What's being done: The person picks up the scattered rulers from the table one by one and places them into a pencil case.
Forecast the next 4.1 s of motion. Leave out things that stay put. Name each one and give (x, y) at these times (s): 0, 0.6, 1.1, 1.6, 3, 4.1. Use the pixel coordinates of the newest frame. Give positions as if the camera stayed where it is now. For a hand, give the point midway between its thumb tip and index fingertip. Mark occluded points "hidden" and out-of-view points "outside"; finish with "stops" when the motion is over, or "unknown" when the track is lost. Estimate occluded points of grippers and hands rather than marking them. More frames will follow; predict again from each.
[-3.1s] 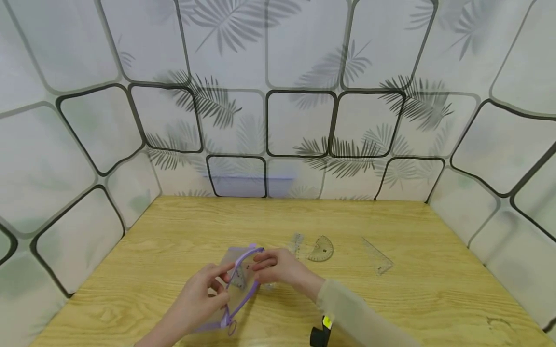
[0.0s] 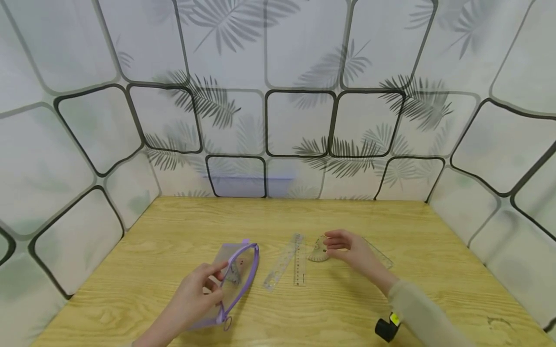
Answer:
right hand: (326, 242) (341, 241) (352, 241) (360, 240) (367, 249) (369, 250)

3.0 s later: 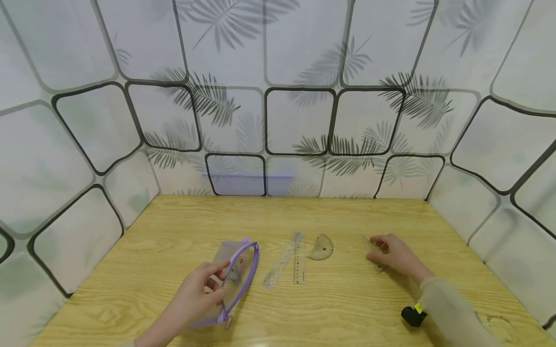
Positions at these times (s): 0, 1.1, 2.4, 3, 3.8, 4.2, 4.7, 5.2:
clear triangular set square: (373, 251) (372, 250) (375, 254) (378, 259) (367, 263) (355, 264) (340, 268) (323, 272)
right hand: (367, 247) (369, 248) (372, 249) (375, 255) (361, 258) (348, 256) (335, 259) (323, 263)

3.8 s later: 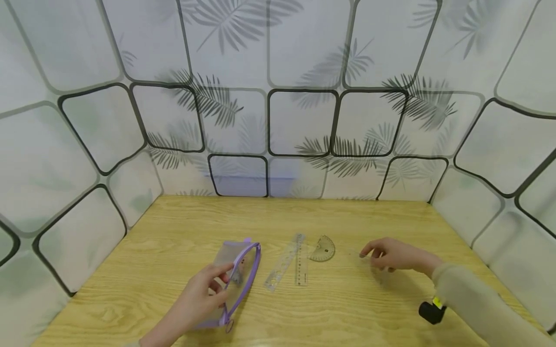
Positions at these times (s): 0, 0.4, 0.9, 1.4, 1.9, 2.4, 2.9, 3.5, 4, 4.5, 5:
clear triangular set square: (369, 264) (357, 266) (342, 269) (325, 273) (312, 274) (297, 272) (278, 270) (264, 270) (254, 271) (247, 272) (242, 273)
right hand: (363, 259) (350, 258) (337, 261) (325, 264) (314, 265) (302, 265) (284, 263) (271, 264) (260, 266) (254, 268) (251, 270)

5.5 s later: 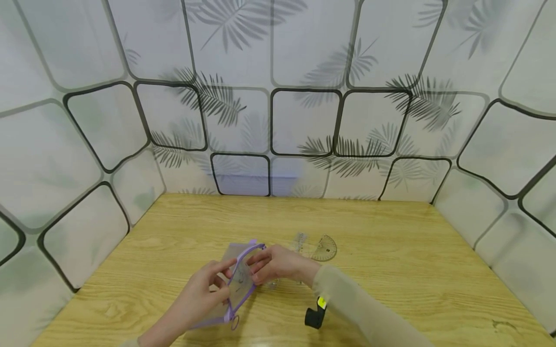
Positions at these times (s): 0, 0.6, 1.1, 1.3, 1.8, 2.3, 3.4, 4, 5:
right hand: (250, 270) (253, 269) (255, 267) (255, 267) (261, 265) (268, 262) (289, 248) (297, 246) (312, 244)

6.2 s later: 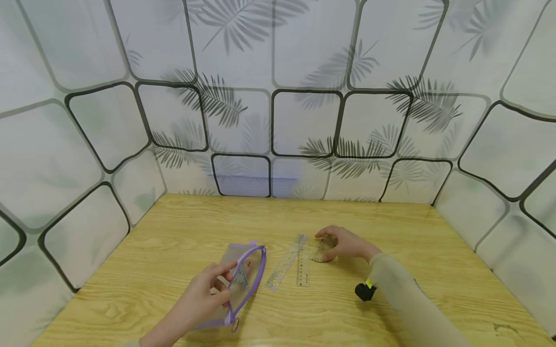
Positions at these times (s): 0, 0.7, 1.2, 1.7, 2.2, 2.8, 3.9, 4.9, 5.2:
clear semicircular protractor: (323, 250) (324, 253) (324, 254) (326, 255) (327, 257) (330, 257) (334, 266) stops
right hand: (318, 245) (321, 249) (322, 251) (324, 253) (326, 256) (329, 257) (333, 263) stops

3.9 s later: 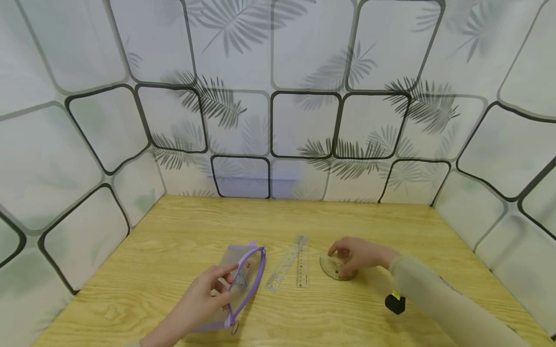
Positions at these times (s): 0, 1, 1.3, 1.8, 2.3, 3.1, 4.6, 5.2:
clear semicircular protractor: (334, 266) (335, 266) (335, 267) (336, 267) (339, 267) (331, 264) (285, 267) (271, 271)
right hand: (332, 264) (332, 266) (332, 266) (335, 263) (340, 262) (333, 256) (291, 262) (277, 266)

